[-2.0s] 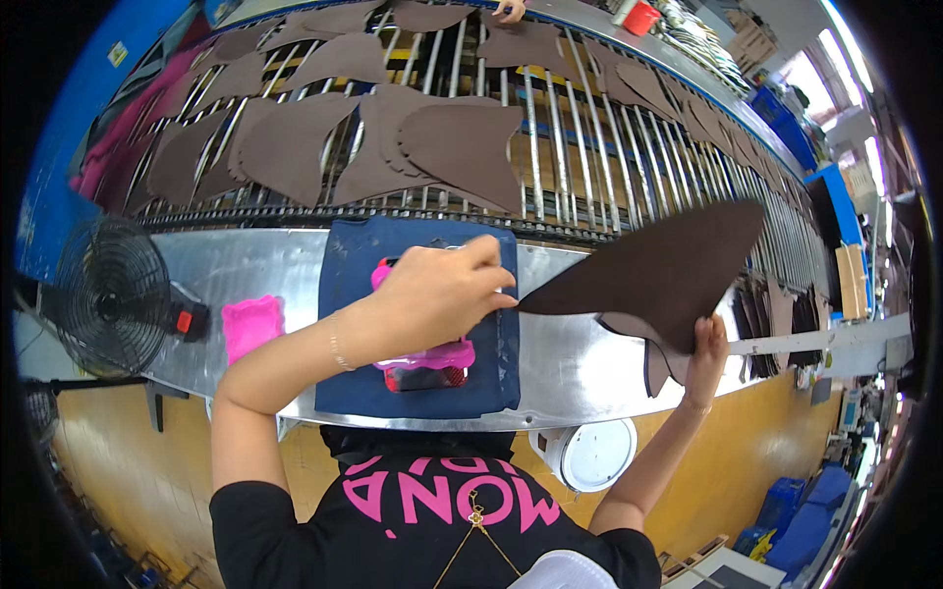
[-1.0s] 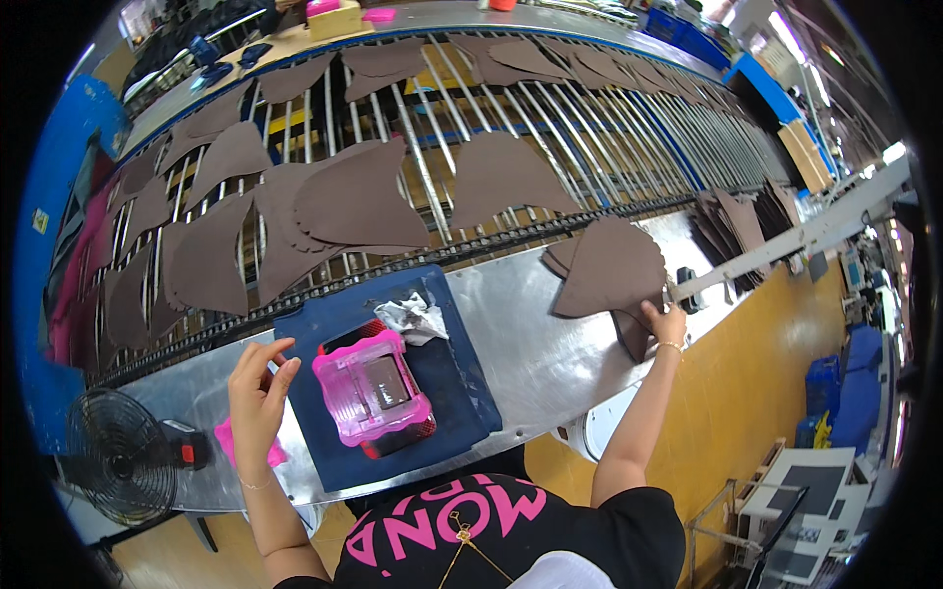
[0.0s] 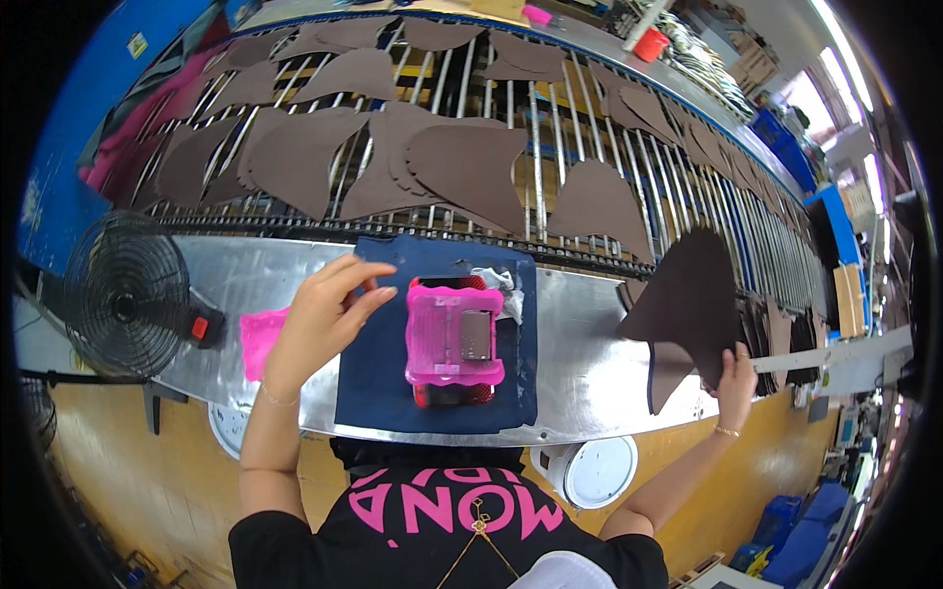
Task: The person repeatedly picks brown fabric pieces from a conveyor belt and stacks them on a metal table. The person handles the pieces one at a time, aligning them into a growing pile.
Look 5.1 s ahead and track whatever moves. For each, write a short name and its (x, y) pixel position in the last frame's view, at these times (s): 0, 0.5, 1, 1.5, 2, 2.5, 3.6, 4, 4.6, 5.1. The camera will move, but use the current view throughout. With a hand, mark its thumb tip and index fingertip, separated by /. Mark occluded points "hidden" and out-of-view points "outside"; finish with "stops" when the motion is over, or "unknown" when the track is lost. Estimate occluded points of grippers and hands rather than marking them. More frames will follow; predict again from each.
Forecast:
brown fabric piece: (690, 294) (513, 151) (435, 210) (615, 339) (671, 222) (610, 161) (550, 177) stops
brown fabric piece: (667, 371) (667, 371) (667, 371) (667, 371) (667, 371) (667, 371) (667, 371) (674, 321) (685, 331) (692, 323)
left hand: (389, 294)/(388, 277) (317, 235)/(314, 211) (244, 278)/(244, 267) (463, 327)/(466, 314) (383, 165)/(385, 162) (369, 175)/(371, 180) (345, 187)/(339, 194) (342, 199)/(341, 207) (356, 210)/(355, 217) (377, 217)/(377, 222)
right hand: (728, 352)/(733, 344) (587, 285)/(589, 258) (504, 333)/(501, 324) (623, 385)/(627, 379) (652, 313)/(661, 294) (589, 219)/(594, 208) (553, 223)/(541, 223) (668, 365)/(691, 380) (685, 373)/(694, 374) (714, 360)/(716, 356)

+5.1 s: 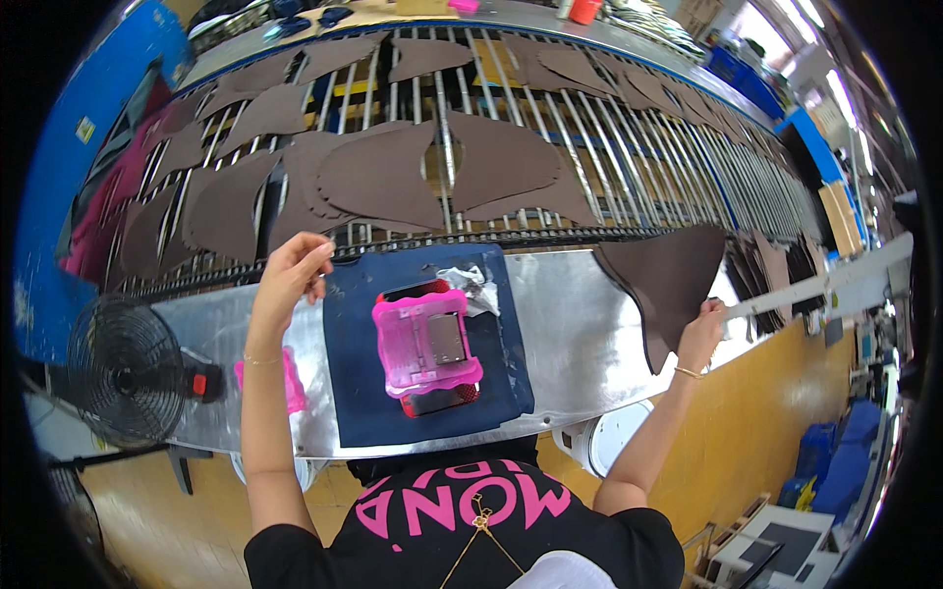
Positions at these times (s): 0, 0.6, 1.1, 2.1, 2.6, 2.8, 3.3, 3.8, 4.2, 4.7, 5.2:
brown fabric piece: (670, 280) (164, 375) (254, 263) (589, 310) (636, 225) (552, 168) (487, 134) (475, 147) stops
brown fabric piece: hidden (637, 322) (637, 322) (637, 322) (637, 322) (637, 322) (637, 322) (667, 283) (669, 285) (396, 242) (330, 262)
left hand: (327, 245)/(330, 249) (332, 236)/(341, 217) (194, 347)/(195, 308) (433, 333)/(432, 327) (585, 121)/(590, 120) (592, 66)/(605, 58) (314, 191)/(308, 122) (325, 235)/(315, 177) (372, 255)/(374, 194) (345, 249)/(348, 215) (210, 346)/(210, 340)
right hand: (709, 310)/(710, 306) (609, 208)/(619, 177) (448, 304)/(451, 288) (610, 343)/(611, 335) (713, 281)/(723, 264) (607, 206)/(605, 213) (512, 161)/(513, 164) (655, 321)/(682, 332) (672, 317)/(686, 318) (583, 234)/(618, 212) (444, 317)/(448, 305)

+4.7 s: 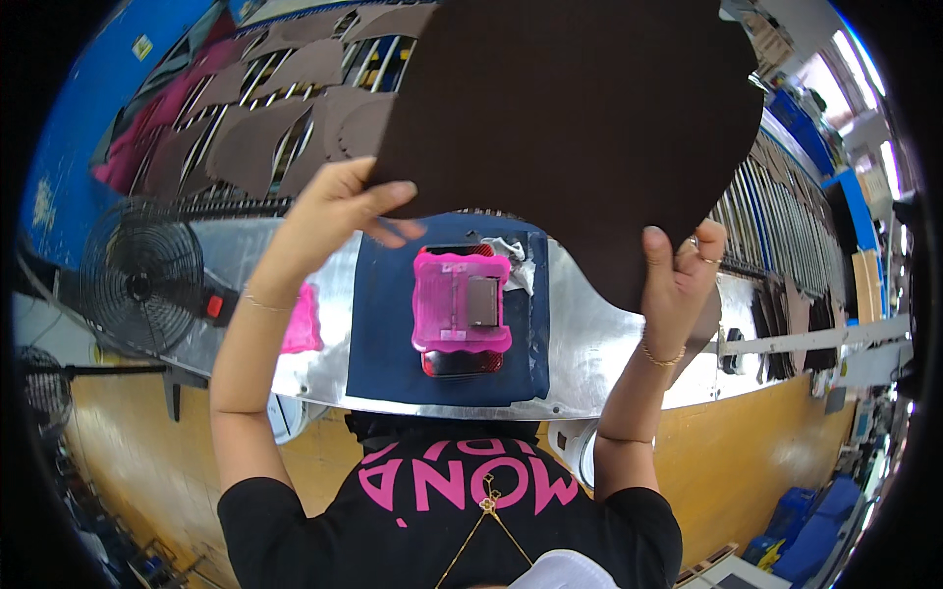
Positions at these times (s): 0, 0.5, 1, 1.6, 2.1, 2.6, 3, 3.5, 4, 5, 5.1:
brown fabric piece: (575, 133) (414, 187) (610, 296) (676, 272) (570, 148) (547, 150) (529, 150) stops
brown fabric piece: (704, 324) (704, 324) (704, 324) (704, 324) (684, 299) (688, 298) (687, 299) (686, 299) (577, 110) (613, 337) (613, 346)
left hand: (409, 191)/(417, 162) (245, 261)/(246, 256) (440, 287)/(437, 278) (672, 215)/(650, 212) (512, 160)/(513, 139) (487, 132)/(470, 122) (454, 150)/(444, 131) (430, 171)/(429, 151) (426, 196)/(429, 179) (467, 301)/(471, 293) (483, 306)/(486, 300)
right hand: (637, 228)/(673, 215) (490, 279)/(496, 268) (615, 342)/(622, 332) (748, 337)/(757, 322) (666, 366)/(683, 379) (679, 368)/(685, 375) (669, 360)/(688, 370) (688, 350)/(694, 350) (655, 263)/(659, 249) (644, 357)/(645, 348) (659, 362)/(660, 352)

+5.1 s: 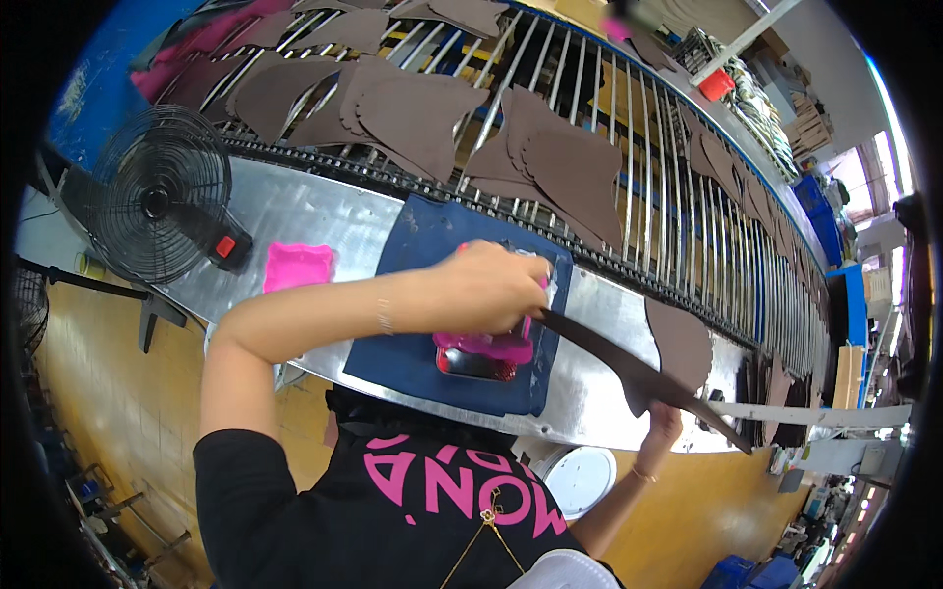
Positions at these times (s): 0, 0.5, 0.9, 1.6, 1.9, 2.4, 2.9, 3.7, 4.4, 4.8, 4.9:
brown fabric piece: (641, 375) (626, 75) (486, 15) (465, 35) stops
brown fabric piece: (681, 342) (681, 342) (681, 342) (681, 342) (681, 342) (681, 342) (681, 342) (690, 352) (592, 156) (520, 232) (517, 269)
left hand: (521, 311)/(524, 306) (458, 211)/(464, 180) (368, 211)/(372, 186) (365, 214)/(370, 195) (368, 215)/(374, 197) (371, 212)/(374, 197) (365, 203)/(371, 193) (407, 219)/(414, 203) (380, 161)/(384, 151) (344, 210)/(345, 207) (379, 236)/(379, 232)
right hand: (651, 402)/(655, 393) (692, 201)/(691, 185) (547, 65)/(551, 59) (526, 73)/(524, 68) (526, 78)/(527, 74) (540, 80)/(546, 82) (625, 236)/(633, 229) (675, 396)/(678, 400) (584, 295)/(596, 276) (556, 314)/(561, 300) (580, 325)/(580, 313)

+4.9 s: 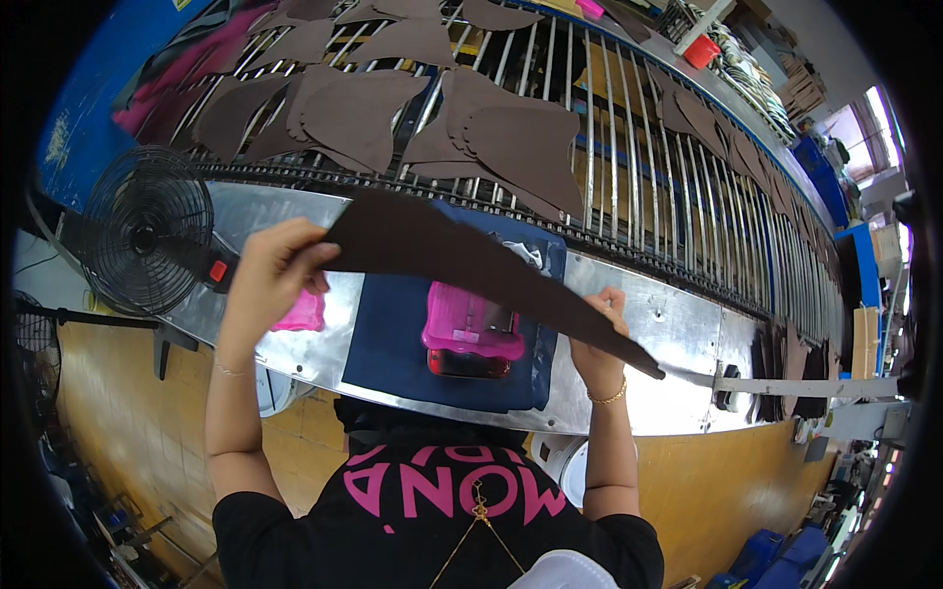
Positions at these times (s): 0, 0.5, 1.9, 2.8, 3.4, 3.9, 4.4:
brown fabric piece: (479, 265) (677, 322) (637, 201) stops
stack of brown fabric pieces: (781, 361) (781, 361) (781, 361) (783, 391) (789, 370) (804, 455) (705, 465)
left hand: (331, 248)/(332, 245) (543, 303)/(548, 287) (588, 445)/(583, 437) (607, 420)/(598, 414) (621, 432)/(613, 427) (618, 450)/(610, 446) (657, 449)/(653, 465)
right hand: (560, 318)/(556, 305) (691, 375)/(693, 362) (769, 435)/(761, 418) (786, 391)/(765, 412) (790, 402)/(786, 396) (810, 499)/(811, 490) (747, 494)/(747, 470)

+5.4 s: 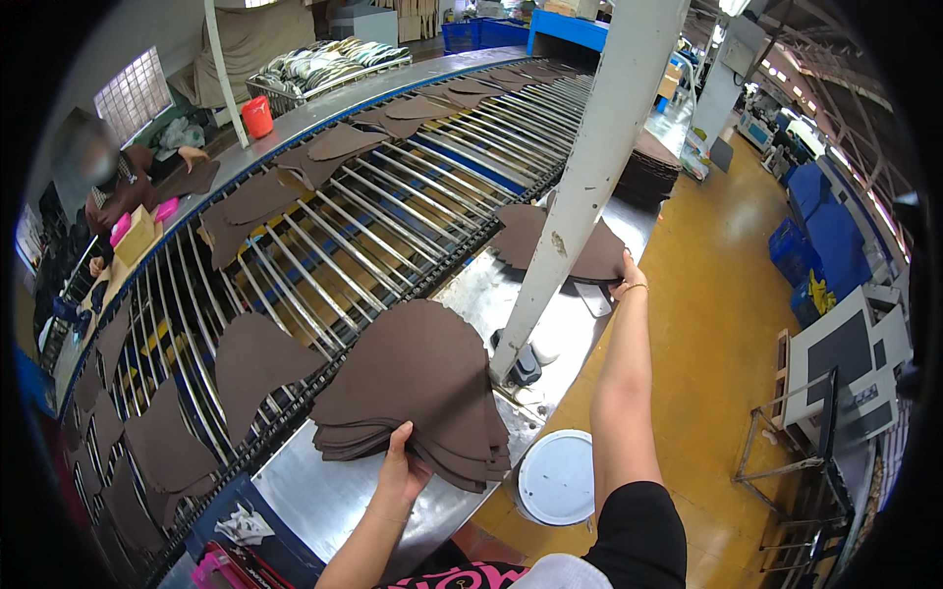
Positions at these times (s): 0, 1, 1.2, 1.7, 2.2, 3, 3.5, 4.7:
stack of brown fabric pieces: (413, 386) (397, 399) (399, 436) stops
stack of brown fabric pieces: (586, 247) (639, 217) (716, 323) (461, 478) (428, 361) (417, 374) stops
white paper label: (592, 299) hidden hidden hidden hidden (633, 315) (246, 522) (201, 567)
left hand: (407, 426)/(420, 416) (402, 443)/(418, 442) (454, 502)/(454, 493) (452, 546)/(469, 504) (418, 390)/(425, 388) (461, 578)/(467, 572) outside outside
right hand: (620, 245)/(612, 257) (693, 196)/(709, 176) (782, 300)/(789, 241) (491, 429)/(488, 336) (625, 278)/(633, 276) (637, 315)/(637, 313) (305, 476)/(295, 445) (502, 361)/(537, 338)

